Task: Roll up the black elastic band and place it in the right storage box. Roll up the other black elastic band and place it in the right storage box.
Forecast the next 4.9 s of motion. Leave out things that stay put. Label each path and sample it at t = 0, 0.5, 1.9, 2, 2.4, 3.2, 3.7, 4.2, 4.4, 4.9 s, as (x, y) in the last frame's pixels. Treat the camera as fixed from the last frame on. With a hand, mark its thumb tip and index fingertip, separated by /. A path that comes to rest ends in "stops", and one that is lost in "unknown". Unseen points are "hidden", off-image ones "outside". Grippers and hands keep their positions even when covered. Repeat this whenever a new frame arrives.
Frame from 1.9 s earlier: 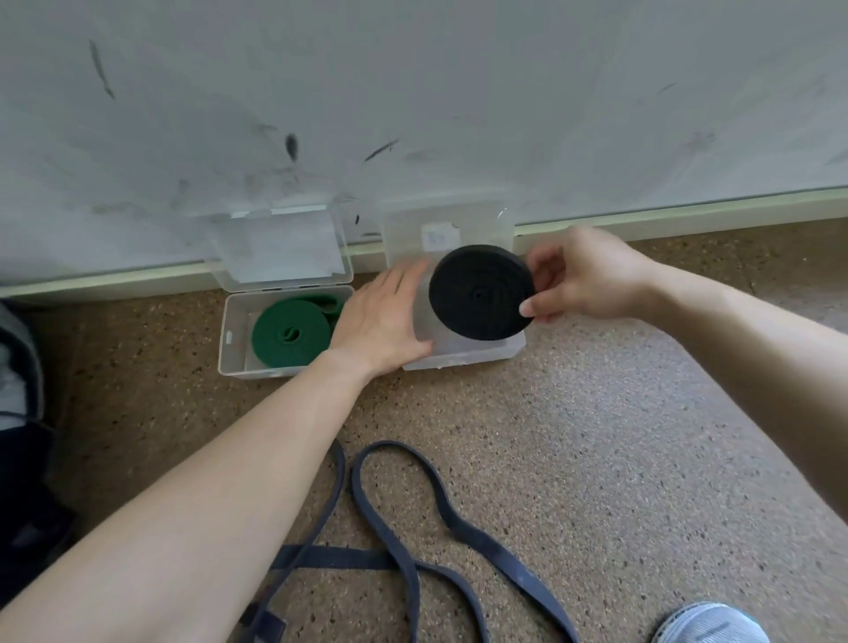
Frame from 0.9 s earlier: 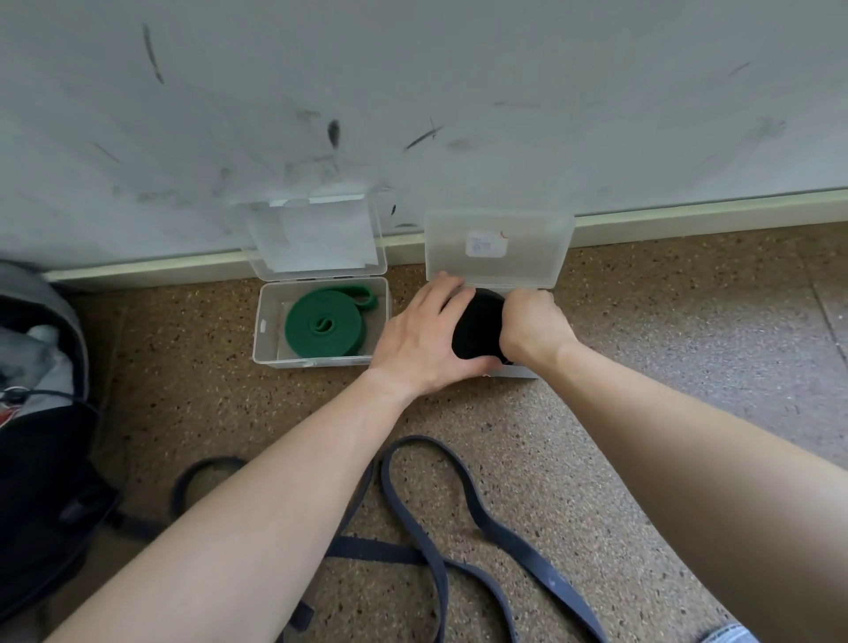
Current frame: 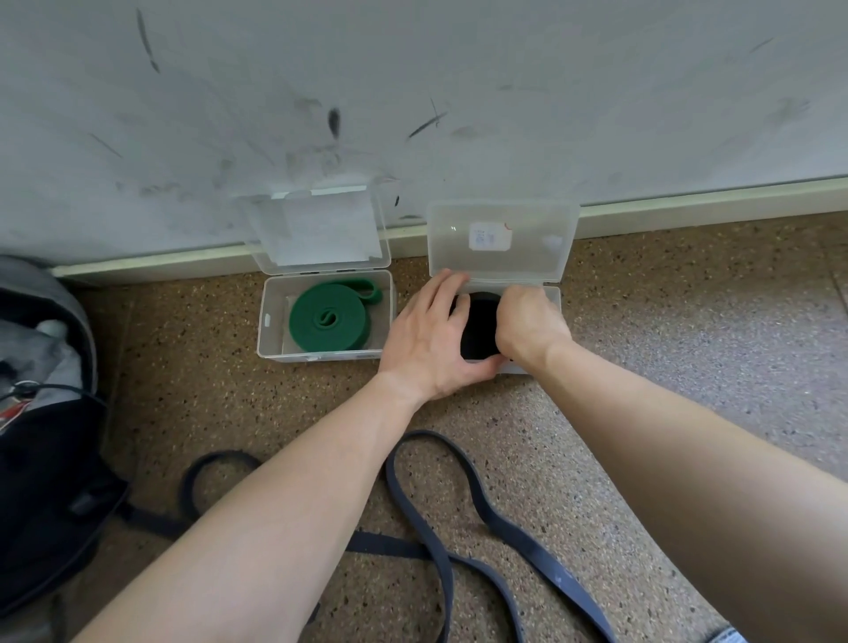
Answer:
black elastic band: (421, 528) (421, 528) (426, 573) (425, 577) outside hidden hidden hidden hidden hidden
left hand: (502, 355)/(459, 304) (497, 349)/(459, 288) (395, 409)/(367, 409) (398, 403)/(377, 407) (387, 405)/(396, 425) unknown
right hand: (516, 321)/(513, 312) (515, 353)/(516, 342) (435, 442)/(444, 426) (429, 440)/(435, 418) (386, 483)/(399, 403) unknown

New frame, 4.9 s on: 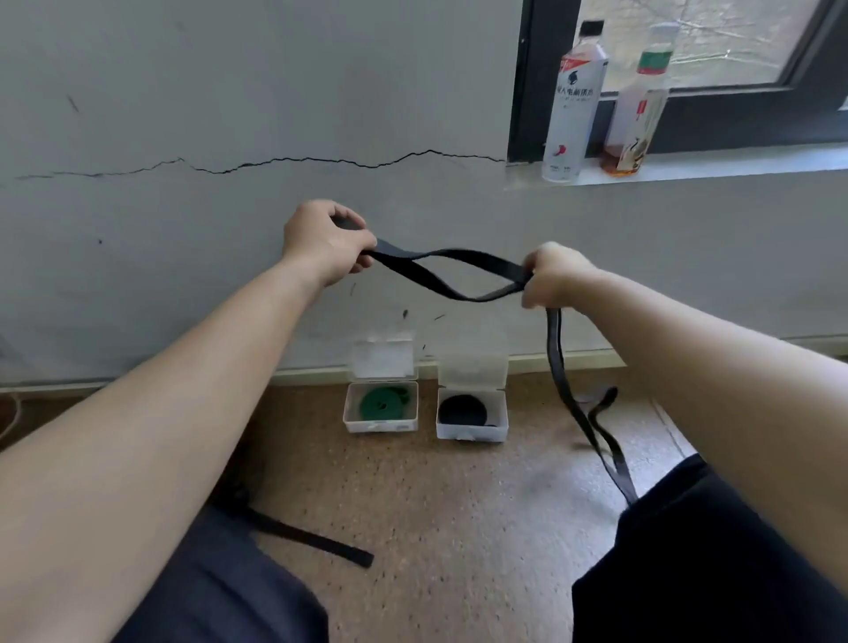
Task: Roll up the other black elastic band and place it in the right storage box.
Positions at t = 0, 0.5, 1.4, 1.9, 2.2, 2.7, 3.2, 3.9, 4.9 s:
black elastic band: (553, 318) (431, 406) (436, 371) (434, 359) (439, 358) (458, 360) (439, 354) (464, 368) (463, 356)
left hand: (367, 244)/(361, 231) (399, 308)/(397, 296) (385, 283)/(381, 278) (398, 260)/(386, 255) (410, 270)/(394, 266) (400, 299)/(395, 289) (403, 259)/(393, 245) (405, 306)/(419, 264) (414, 295)/(416, 273)
right hand: (528, 303)/(522, 288) (414, 329)/(386, 315) (398, 287)/(398, 308) (401, 270)/(402, 283) (405, 271)/(404, 281) (406, 280)/(405, 307) (405, 254)/(409, 266) (389, 290)/(407, 323) (416, 277)/(419, 315)

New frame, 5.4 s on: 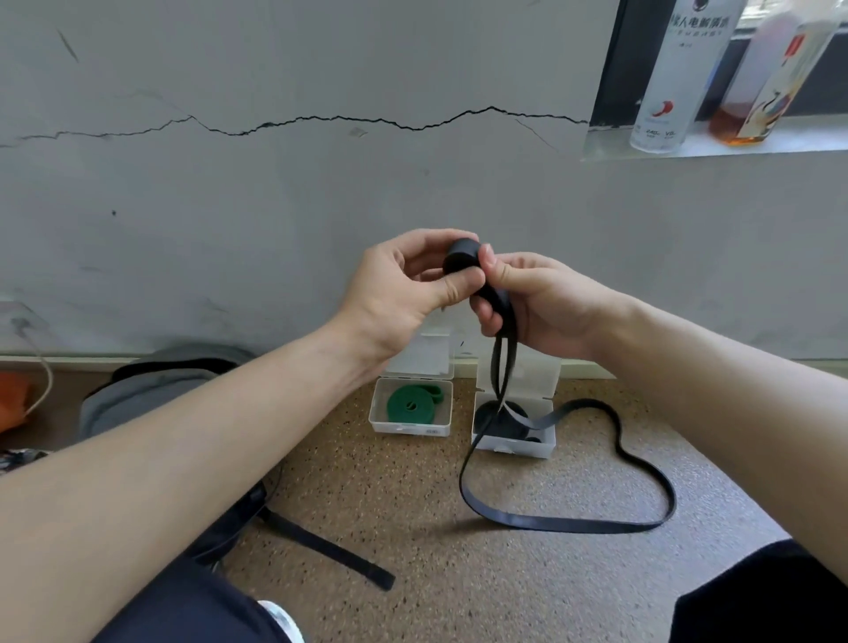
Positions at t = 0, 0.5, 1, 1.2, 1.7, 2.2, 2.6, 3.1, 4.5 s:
black elastic band: (504, 371) (517, 379) (505, 359) (508, 359) (524, 366) (520, 353) (544, 355) (518, 340) (502, 329)
left hand: (480, 286)/(471, 247) (466, 309)/(471, 276) (477, 270)/(470, 238) (477, 276)/(476, 246) (471, 306)/(472, 273) (480, 286)/(476, 250) (474, 306)/(476, 269) (487, 278)/(477, 252) (470, 290)/(466, 251)
right hand: (474, 251)/(470, 290) (462, 263)/(465, 322) (491, 228)/(450, 269) (490, 228)/(464, 300) (478, 260)/(471, 318) (490, 228)/(468, 305) (472, 258)/(486, 323) (489, 239)/(476, 302) (483, 233)/(451, 282)

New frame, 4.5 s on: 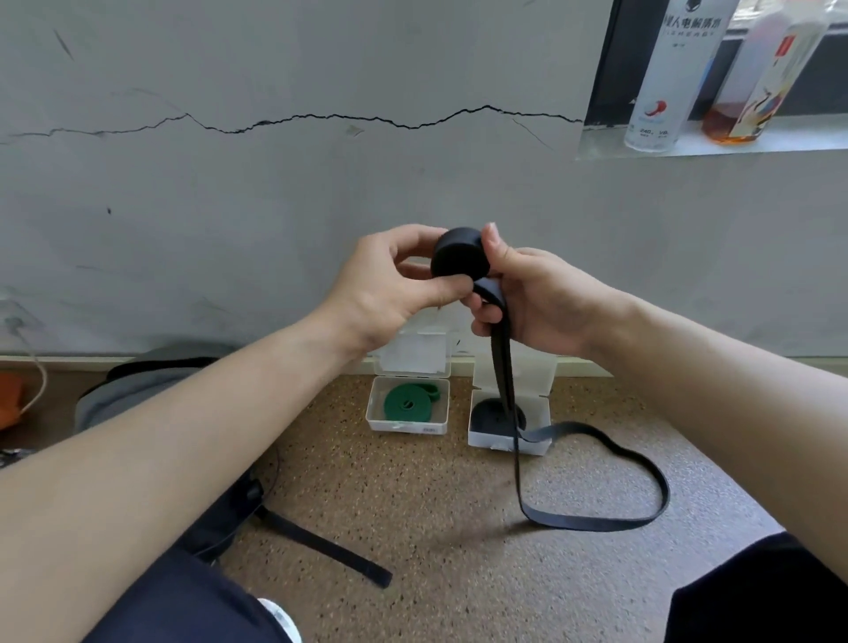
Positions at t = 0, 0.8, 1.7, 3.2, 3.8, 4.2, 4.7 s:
black elastic band: (498, 325) (468, 264) (468, 248) (464, 284) (458, 245) (464, 270) (463, 231)
left hand: (466, 287)/(462, 248) (467, 295)/(469, 258) (464, 243)/(460, 238) (463, 298)/(458, 277) (453, 248)/(449, 235) (461, 282)/(462, 255) (460, 238)/(452, 228)
right hand: (479, 230)/(448, 279) (471, 306)/(477, 302) (455, 289)/(451, 275) (455, 326)/(465, 307) (442, 287)/(444, 278) (458, 307)/(464, 296) (446, 268)/(446, 270)

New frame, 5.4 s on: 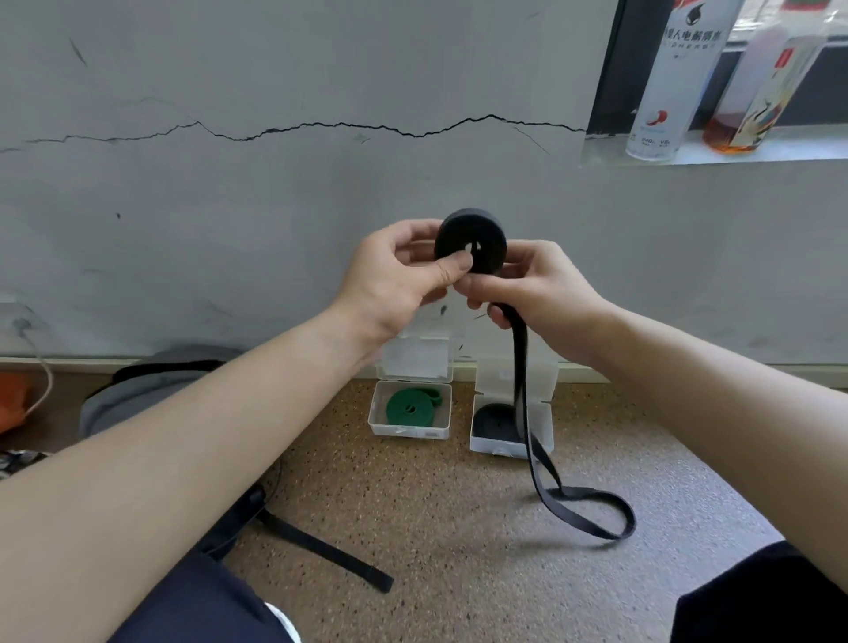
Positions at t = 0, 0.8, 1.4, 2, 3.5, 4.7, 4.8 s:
black elastic band: (472, 243) (466, 257) (466, 235) (477, 233) (466, 246) (477, 259) (474, 248)
left hand: (468, 261)/(458, 238) (459, 275)/(456, 249) (455, 243)/(448, 229) (472, 260)/(464, 235) (454, 260)/(454, 240) (464, 287)/(462, 259) (467, 275)/(461, 251)
right hand: (458, 284)/(462, 279) (458, 298)/(460, 289) (451, 291)/(451, 273) (459, 277)/(465, 271) (461, 304)/(462, 287) (461, 315)/(472, 305) (457, 301)/(468, 296)

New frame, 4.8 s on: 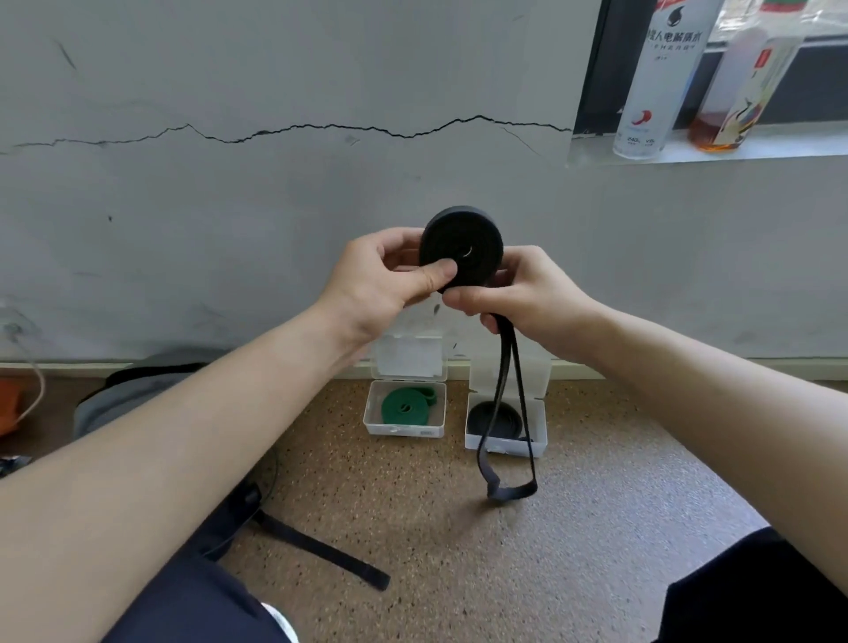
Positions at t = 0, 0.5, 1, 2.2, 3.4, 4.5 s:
black elastic band: (462, 247) (452, 246) (451, 244) (456, 219) (442, 235) (448, 230)
left hand: (456, 273)/(450, 250) (443, 266)/(435, 245) (445, 261)/(438, 240) (447, 245)/(439, 227) (433, 256)/(432, 234) (431, 259)/(436, 240)
right hand: (446, 298)/(457, 293) (454, 306)/(457, 300) (437, 294)/(446, 296) (438, 282)/(440, 279) (449, 298)/(452, 294) (432, 294)/(441, 286)

